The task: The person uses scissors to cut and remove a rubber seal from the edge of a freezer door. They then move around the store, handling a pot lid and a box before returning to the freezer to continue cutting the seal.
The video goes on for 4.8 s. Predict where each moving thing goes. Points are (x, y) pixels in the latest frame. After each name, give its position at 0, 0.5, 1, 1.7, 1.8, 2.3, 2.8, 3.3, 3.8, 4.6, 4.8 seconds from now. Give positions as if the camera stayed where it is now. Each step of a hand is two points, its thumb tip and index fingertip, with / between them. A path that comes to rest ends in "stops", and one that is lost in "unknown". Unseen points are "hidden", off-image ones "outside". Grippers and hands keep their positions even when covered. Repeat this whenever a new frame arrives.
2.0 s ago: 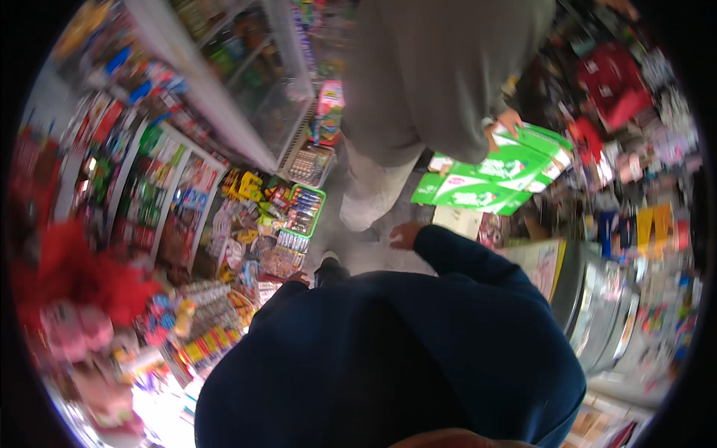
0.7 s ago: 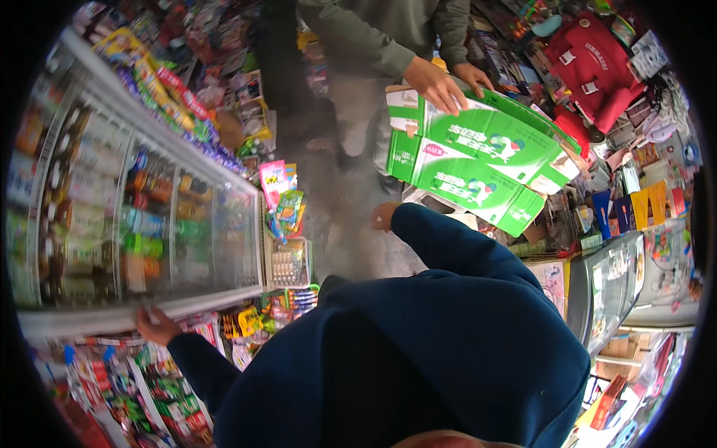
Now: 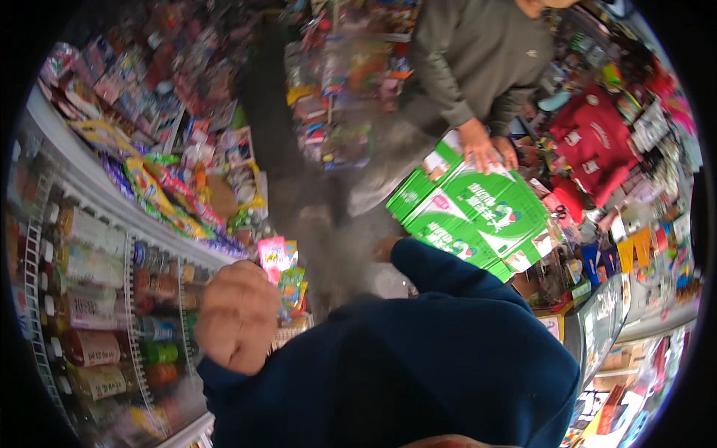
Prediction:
left hand: (268, 311)/(263, 317) (303, 102)/(328, 76) outside (243, 18)/(246, 13) (246, 19)/(249, 15) outside (237, 48)/(237, 50) (241, 51)/(239, 53) (241, 53)/(239, 55) (248, 40)/(247, 43) (250, 34)/(246, 39)
right hand: (374, 259)/(375, 255) (370, 210)/(371, 206) (344, 161)/(344, 160) (295, 115)/(296, 115) (292, 108)/(293, 108) (277, 70)/(279, 72) (291, 58)/(295, 60) (286, 35)/(289, 36) (273, 23)/(275, 24) (253, 28)/(252, 30) (247, 30)/(245, 32)

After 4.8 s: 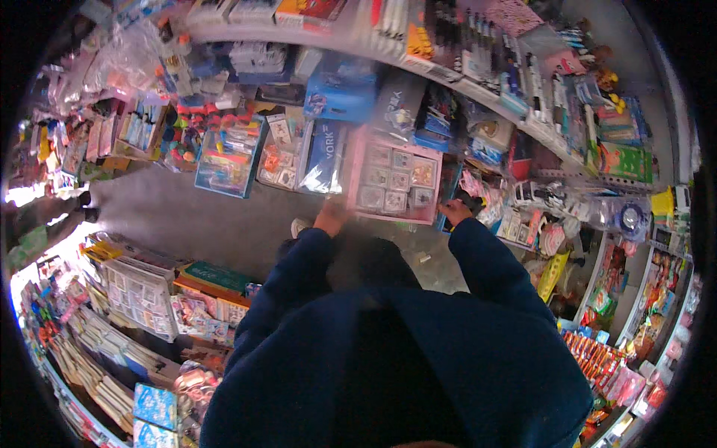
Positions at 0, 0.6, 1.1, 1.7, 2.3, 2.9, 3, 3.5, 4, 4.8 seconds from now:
pink tray of card packs: (395, 180) (397, 168) (393, 164) (376, 174) (384, 175) (389, 172) (390, 172) (277, 174) (210, 160) (214, 165)
clear pack of blue and grey YORK pencil cases: (325, 157) (325, 157) (323, 144) (302, 157) (253, 197) (234, 140) (234, 145) (264, 152) stops
stack of large yellow calligraphy books: hidden hidden hidden hidden hidden hidden hidden (373, 172) (373, 172) (393, 176)
left hand: (353, 213)/(341, 195) (340, 188)/(325, 183) (324, 168)/(307, 168) (316, 182)/(300, 183) (213, 232)/(214, 220) (208, 165)/(197, 177) (214, 172)/(203, 181) (239, 254)/(238, 242) (217, 192)/(202, 190) (339, 185)/(321, 171)
right hand: (436, 206)/(446, 200) (453, 162)/(434, 163) (427, 155)/(406, 157) (420, 173)/(407, 170) (424, 177)/(412, 176) (430, 179)/(420, 178) (433, 179)/(424, 179) (322, 164)/(309, 165) (374, 185)/(369, 181) (407, 174)/(409, 170)

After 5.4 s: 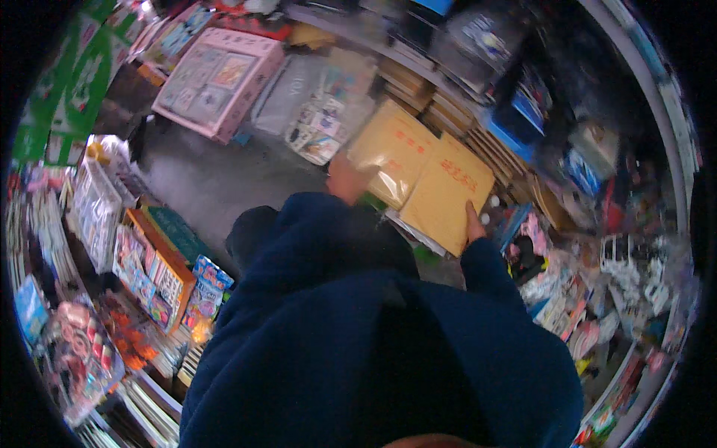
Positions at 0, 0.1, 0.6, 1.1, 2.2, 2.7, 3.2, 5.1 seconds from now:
stack of small yellow exercise books: (392, 152) (393, 151) (397, 156) (407, 156) (214, 45) (224, 43) (224, 43) hidden
stack of large yellow calligraphy books: (448, 194) (447, 193) (450, 194) (453, 197) (452, 194) (451, 189) (451, 192) (211, 36)
left hand: (381, 169)/(357, 148) (379, 169)/(354, 152) (384, 171)/(358, 157) (405, 179)/(392, 155) (211, 63)/(211, 63) (311, 100)/(291, 81) (406, 217)/(405, 193) (218, 80)/(213, 67)
right hand: (469, 201)/(452, 202) (470, 199)/(452, 200) (472, 202)/(460, 202) (477, 204)/(462, 203) (474, 202)/(458, 202) (467, 192)/(456, 192) (474, 194)/(461, 190) (463, 206)/(462, 204)

